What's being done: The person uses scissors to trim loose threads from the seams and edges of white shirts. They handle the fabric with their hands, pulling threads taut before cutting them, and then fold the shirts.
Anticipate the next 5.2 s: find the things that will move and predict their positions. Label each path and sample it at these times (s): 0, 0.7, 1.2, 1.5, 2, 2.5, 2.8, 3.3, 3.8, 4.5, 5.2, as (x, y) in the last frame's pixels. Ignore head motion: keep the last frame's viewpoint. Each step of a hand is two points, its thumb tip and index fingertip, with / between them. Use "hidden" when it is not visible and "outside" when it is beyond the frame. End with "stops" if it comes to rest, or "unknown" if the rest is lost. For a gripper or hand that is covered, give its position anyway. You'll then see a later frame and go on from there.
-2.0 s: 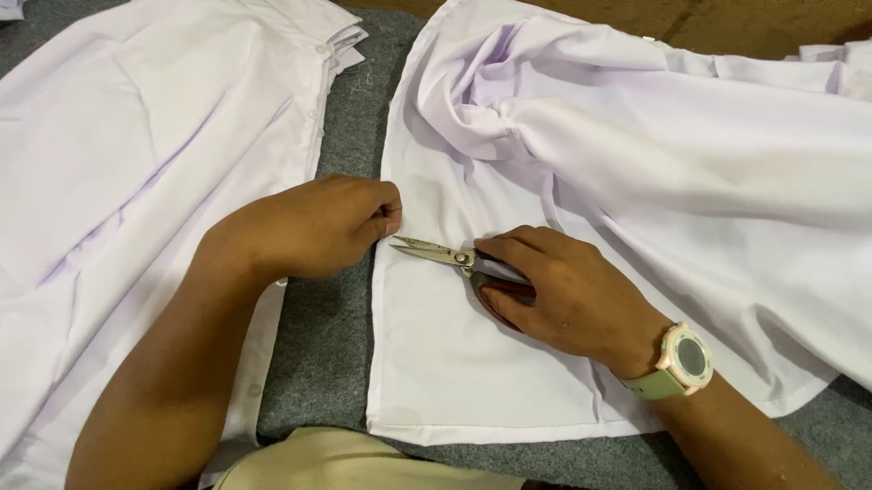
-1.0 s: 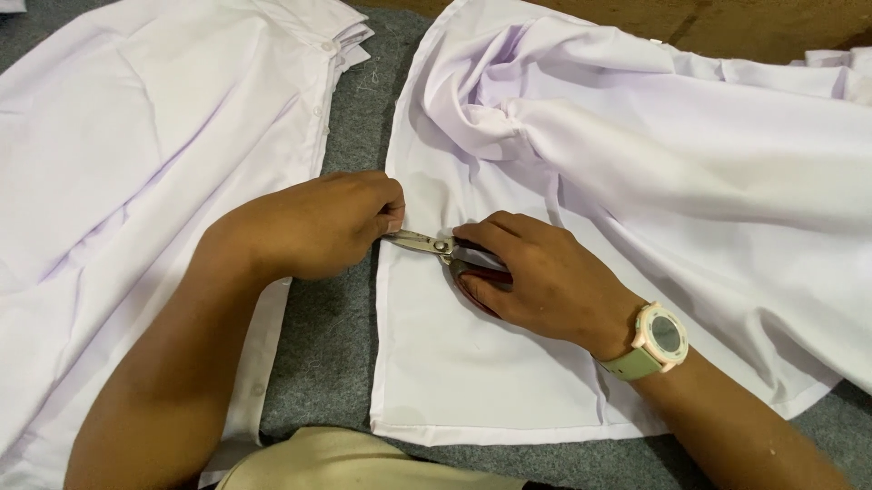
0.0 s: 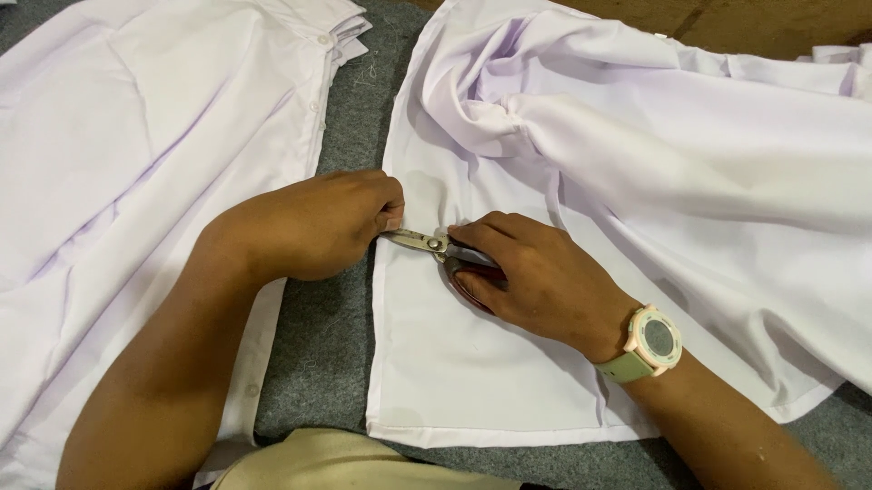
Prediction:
scissors with dark red handles: (437, 245) (435, 248) (433, 247) (432, 246) (434, 249) (431, 249) (429, 248) (434, 251) (455, 258) stops
right hand: (463, 273)/(451, 233) (459, 278)/(449, 235) (456, 279)/(447, 233) (460, 272)/(449, 230) (459, 282)/(448, 236) (453, 282)/(446, 239) (453, 281)/(445, 239) (459, 285)/(446, 236) (478, 292)/(465, 243) stops

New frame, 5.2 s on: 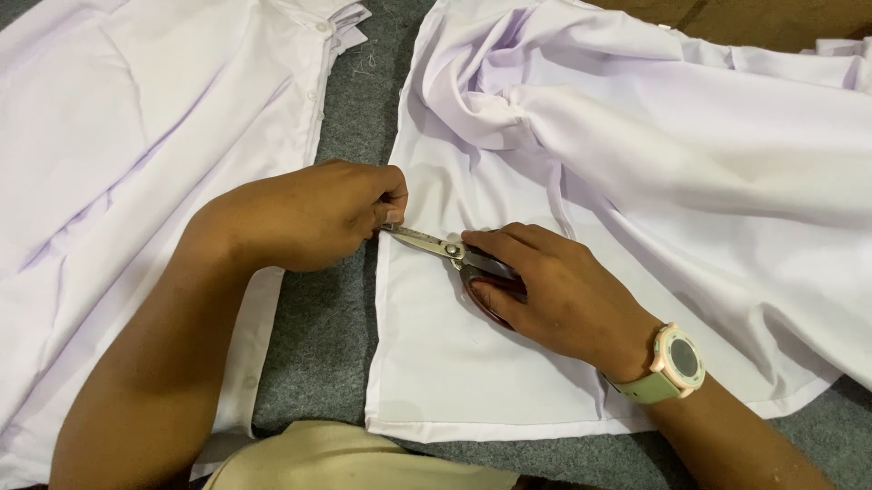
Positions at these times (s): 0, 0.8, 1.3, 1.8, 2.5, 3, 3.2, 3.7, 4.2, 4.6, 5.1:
scissors with dark red handles: (454, 250) (452, 249) (451, 251) (439, 248) (438, 247) (442, 246) (459, 240) (477, 228) (529, 178) (524, 178) (530, 171)
left hand: (394, 209)/(374, 231) (396, 209)/(377, 230) (397, 211)/(379, 230) (395, 210)/(380, 233) (401, 213)/(382, 229) (396, 201)/(380, 225) (338, 167)/(350, 181) (345, 137)/(348, 156) (346, 98)/(349, 114) (364, 104)/(360, 86) (379, 147)/(403, 92)
right hand: (477, 286)/(465, 234) (481, 284)/(464, 235) (472, 288)/(462, 238) (457, 285)/(452, 236) (466, 281)/(452, 233) (462, 282)/(456, 231) (479, 278)/(472, 225) (491, 266)/(491, 214) (539, 219)/(543, 167) (533, 217)/(541, 166) (542, 206)/(548, 156)

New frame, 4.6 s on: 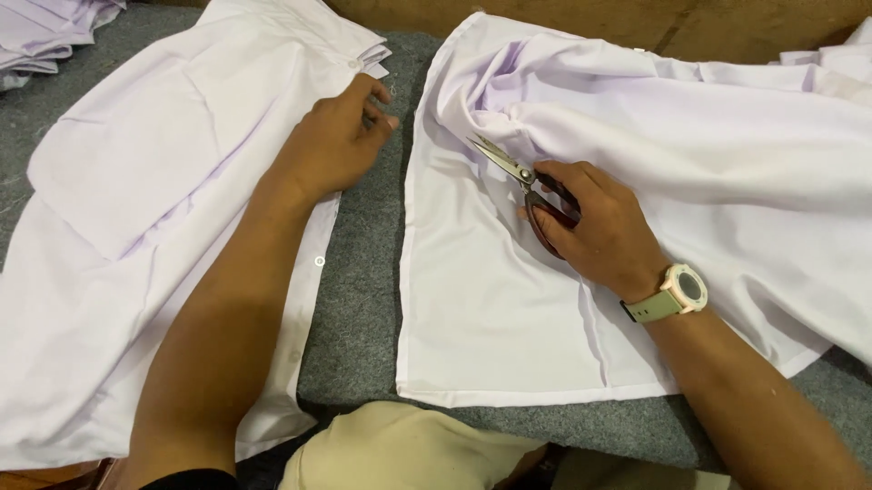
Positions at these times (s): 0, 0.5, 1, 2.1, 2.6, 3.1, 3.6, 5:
scissors with dark red handles: (526, 176) (531, 170) (533, 165) (502, 183) (501, 183) (504, 181) stops
left hand: (391, 121)/(386, 107) (402, 157)/(421, 111) (407, 144)/(420, 119) (449, 160)/(450, 133) (459, 166)/(448, 123) (460, 163)/(437, 116) (463, 160)/(440, 119) (461, 162)/(440, 123)
right hand: (536, 209)/(540, 165) (543, 200)/(545, 156) (544, 198)/(545, 151) (513, 215)/(513, 171) (510, 214)/(513, 172) (511, 213)/(519, 172) stops

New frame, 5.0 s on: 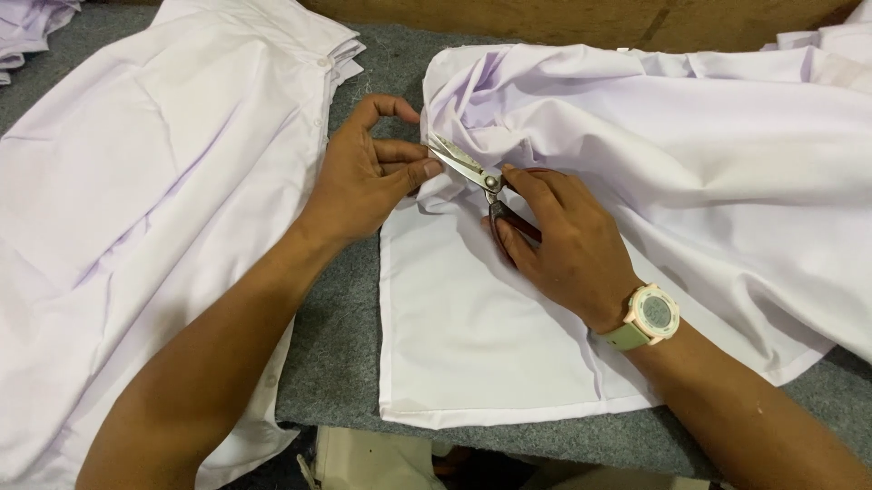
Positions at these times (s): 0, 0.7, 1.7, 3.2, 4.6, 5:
left hand: (440, 166)/(415, 125) (420, 147)/(422, 145) (411, 139)/(415, 140) (411, 134)/(409, 144) (422, 144)/(422, 153) (424, 147)/(424, 154)
right hand: (503, 217)/(507, 171) (509, 223)/(511, 174) (508, 226)/(509, 182) (494, 224)/(495, 181) stops

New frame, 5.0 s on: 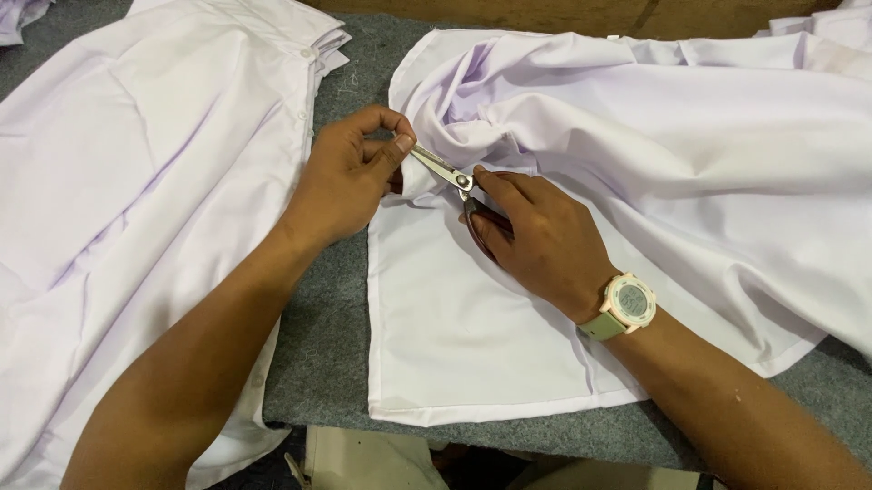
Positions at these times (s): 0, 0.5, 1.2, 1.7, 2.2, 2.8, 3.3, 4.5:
left hand: (410, 139)/(410, 146) (414, 141)/(414, 151) (419, 147)/(420, 155) (422, 151)/(424, 161) (418, 154)/(431, 157) (414, 144)/(421, 152) (414, 142)/(423, 151) (388, 118)/(391, 127)

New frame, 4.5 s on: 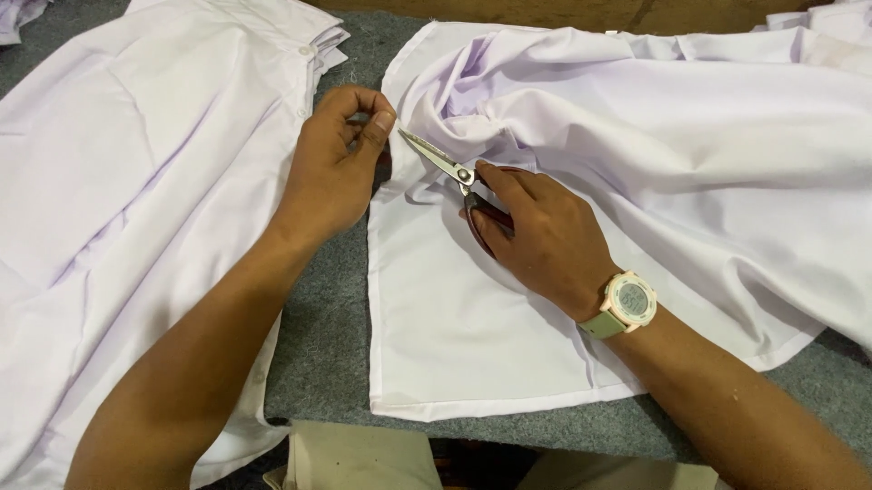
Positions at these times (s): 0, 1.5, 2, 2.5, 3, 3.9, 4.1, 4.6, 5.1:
left hand: (387, 114)/(391, 123) (399, 121)/(400, 133) (401, 120)/(402, 134) (401, 121)/(405, 132) (400, 121)/(405, 130) (404, 123)/(407, 135) (406, 123)/(409, 135) (410, 129)/(417, 138) (409, 129)/(417, 139)

